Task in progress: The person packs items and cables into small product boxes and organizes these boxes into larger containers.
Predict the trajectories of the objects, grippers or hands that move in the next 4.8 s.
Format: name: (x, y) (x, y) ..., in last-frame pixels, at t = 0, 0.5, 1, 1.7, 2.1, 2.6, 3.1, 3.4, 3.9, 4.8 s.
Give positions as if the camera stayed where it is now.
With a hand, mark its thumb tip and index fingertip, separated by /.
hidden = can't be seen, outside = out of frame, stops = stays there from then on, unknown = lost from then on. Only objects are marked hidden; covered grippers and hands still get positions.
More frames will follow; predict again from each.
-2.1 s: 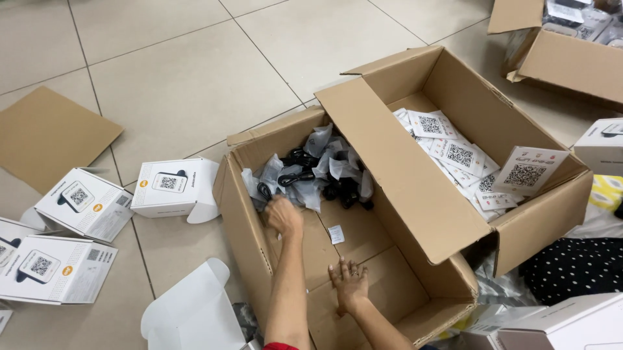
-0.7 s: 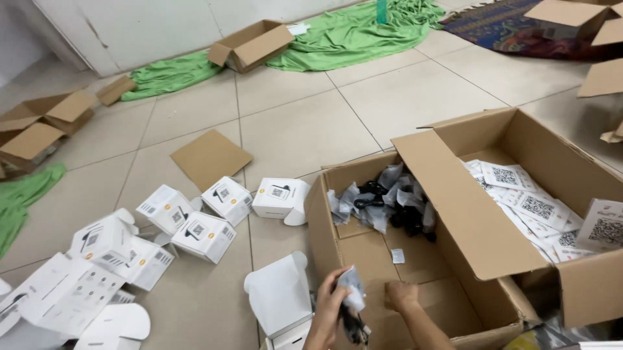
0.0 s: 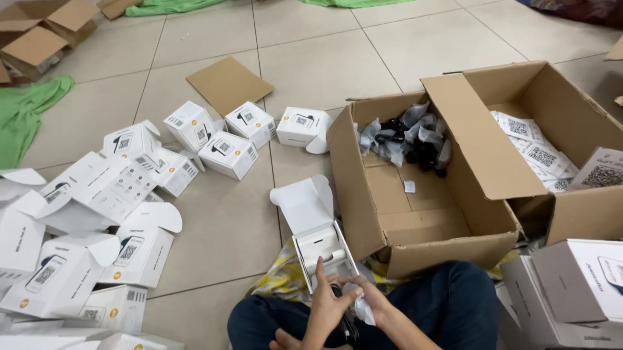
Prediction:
coiled black cable: (341, 303) (332, 274) (324, 248) (327, 245) (325, 253) stops
plastic-wrapped power adapter: (359, 304) (363, 297) (351, 289) (349, 284) (350, 284) (345, 278) (334, 267) (334, 267) (328, 267) (339, 264)
left hand: (355, 289)/(320, 256) (330, 233)/(323, 220) (332, 270)/(328, 262) (331, 258)/(327, 259) (335, 268)/(330, 261) (354, 283)/(333, 253) (328, 259)/(318, 261) (319, 257)/(319, 258) (306, 258)/(306, 258) (333, 279)/(330, 264)
right hand: (352, 277)/(344, 282) (359, 275)/(352, 276) (352, 262)/(344, 264) (351, 258)/(340, 259) (351, 257)/(341, 260) (347, 251)/(334, 248) (344, 256)/(333, 255) (340, 263)/(336, 257) (343, 259)/(338, 258) (350, 248)/(336, 250)

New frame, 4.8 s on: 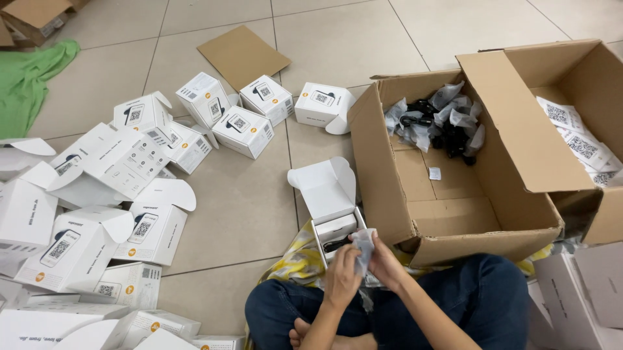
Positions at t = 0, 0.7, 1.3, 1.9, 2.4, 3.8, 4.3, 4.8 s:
plastic-wrapped power adapter: (362, 249) (349, 248) (345, 254) (340, 252) (338, 238) (338, 238) (337, 239) hidden
left hand: (356, 265)/(355, 250) (351, 268)/(345, 248) (342, 266)/(336, 234) (349, 262)/(334, 236) (350, 250)/(335, 231) (332, 245)/(327, 226) (336, 256)/(337, 251) (332, 237)/(333, 235)
right hand: (374, 233)/(358, 234) (351, 253)/(354, 229) (355, 256)/(353, 238) (357, 261)/(352, 243) stops

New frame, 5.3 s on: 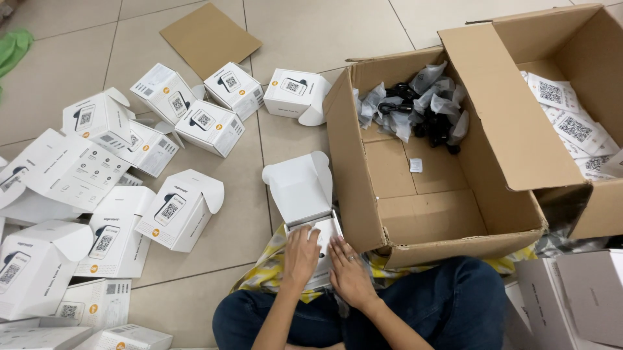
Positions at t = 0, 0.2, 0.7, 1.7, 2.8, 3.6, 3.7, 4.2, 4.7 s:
white JioVoiceBox product box: (311, 224) (310, 224) (312, 226) (331, 234) (328, 241) (313, 253) (315, 253) (322, 247) (318, 245)
left hand: (315, 246)/(315, 226) (312, 248)/(314, 226) (302, 212)/(282, 198) (318, 259)/(310, 248) (325, 266)/(316, 253) (284, 276)/(273, 269) (297, 259)/(270, 240) (323, 272)/(314, 264) (321, 273)/(303, 261)
right hand: (332, 271)/(331, 244) (332, 273)/(332, 245) (330, 271)/(334, 244) (348, 236)/(373, 231) (353, 247)/(356, 243) (344, 292)/(332, 270) (338, 240)/(338, 215) (344, 261)/(349, 253) (338, 272)/(350, 256)

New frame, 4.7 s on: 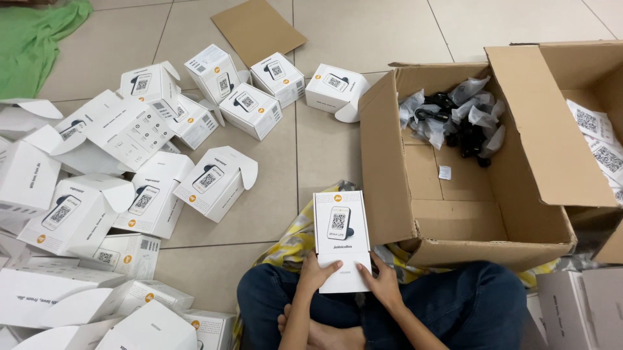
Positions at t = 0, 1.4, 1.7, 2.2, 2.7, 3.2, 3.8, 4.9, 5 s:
white JioVoiceBox product box: (342, 236) (343, 228) (342, 227) (334, 225) (397, 197) outside outside hidden hidden
left hand: (341, 263)/(324, 250) (345, 263)/(320, 245) (345, 259)/(331, 244) (314, 238)/(308, 236) (390, 231)/(371, 200) outside outside (321, 239)/(318, 239) (326, 241)/(321, 239)
right hand: (359, 265)/(371, 252) (365, 260)/(366, 253) (366, 255)/(363, 253) (366, 262)/(364, 249) (415, 245)/(405, 244) (427, 248)/(411, 251) (425, 250)/(408, 255) (376, 268)/(374, 260) (349, 272)/(347, 251)

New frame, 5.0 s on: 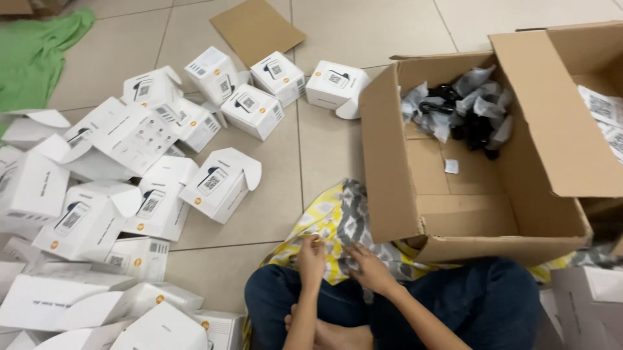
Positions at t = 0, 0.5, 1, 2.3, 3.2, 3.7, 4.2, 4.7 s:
white JioVoiceBox product box: (220, 185) (217, 187) (219, 189) (322, 216) (337, 242) (329, 217) (330, 226) (328, 220)
left hand: (325, 241)/(319, 239) (266, 203)/(257, 182) (251, 185)/(248, 166) (298, 225)/(300, 218) (308, 225)/(308, 216) (293, 166)/(277, 177) (326, 203)/(318, 195) (351, 250)/(336, 222)
right hand: (349, 270)/(346, 249) (341, 288)/(327, 247) (339, 285)/(330, 248) (352, 270)/(349, 246) (334, 262)/(337, 242) (335, 268)/(337, 245) (339, 268)/(342, 250) (341, 267)/(344, 263)

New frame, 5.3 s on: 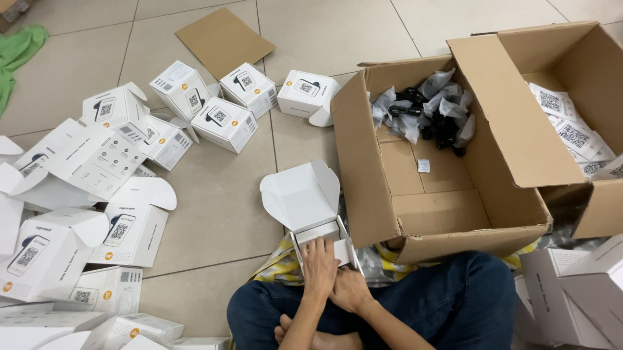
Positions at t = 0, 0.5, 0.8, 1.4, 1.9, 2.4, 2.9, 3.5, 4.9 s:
left hand: (341, 262)/(329, 239) (341, 264)/(333, 259) (342, 270)/(327, 267) (337, 260)/(332, 255) (335, 244)/(329, 243) (339, 243)/(335, 241) (432, 209)/(421, 209) stops
right hand: (326, 283)/(333, 277) (325, 285)/(337, 290) (324, 283)/(338, 292) (326, 286)/(336, 289) (328, 283)/(335, 283) (433, 198)/(436, 195) (430, 210)/(436, 206) (428, 212)/(435, 207) (417, 226)/(433, 218)

